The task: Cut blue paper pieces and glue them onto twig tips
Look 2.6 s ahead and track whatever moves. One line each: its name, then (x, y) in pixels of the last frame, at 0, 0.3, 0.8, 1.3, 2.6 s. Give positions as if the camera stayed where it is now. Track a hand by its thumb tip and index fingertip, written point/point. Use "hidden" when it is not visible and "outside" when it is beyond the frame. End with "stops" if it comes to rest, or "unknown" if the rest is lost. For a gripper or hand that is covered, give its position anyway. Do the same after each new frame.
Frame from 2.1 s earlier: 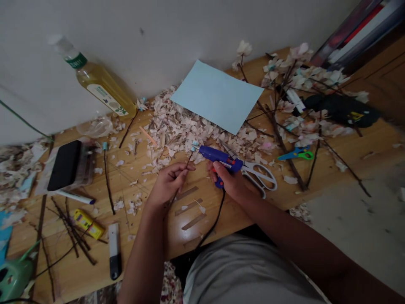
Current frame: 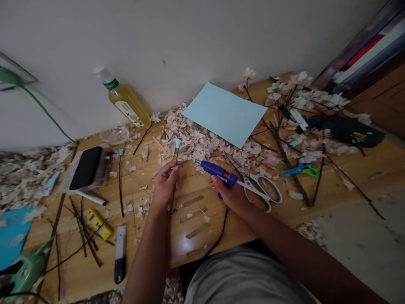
blue hot glue gun: (219, 173) (219, 173) (221, 173) (238, 168) (233, 165)
right hand: (211, 177)/(211, 181) (211, 178)/(211, 182) (213, 176)/(213, 181) (230, 171)/(224, 177) (226, 165)/(220, 173)

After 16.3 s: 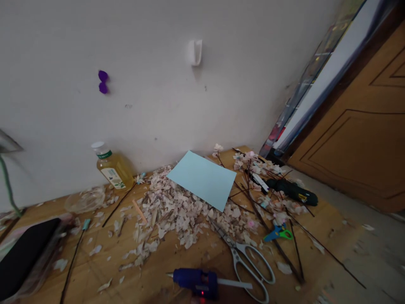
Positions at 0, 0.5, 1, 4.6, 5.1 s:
right hand: outside/(181, 297) outside/(181, 294) outside/(181, 302) (194, 295)/(192, 290) (195, 297)/(191, 283)

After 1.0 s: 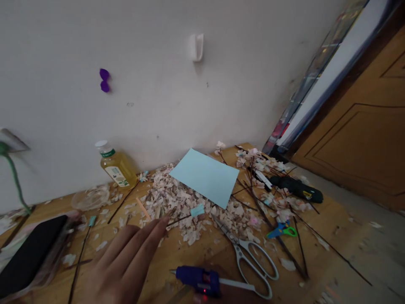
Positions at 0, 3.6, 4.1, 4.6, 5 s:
blue hot glue gun: (198, 279) (200, 271) (199, 270) (201, 270) (219, 212)
thin twig with blue paper tip: (171, 224) hidden hidden (154, 216) (141, 204)
right hand: outside/(185, 295) (198, 288)/(196, 284) (199, 290)/(195, 278) (200, 294)/(198, 289) (205, 219)/(201, 228)

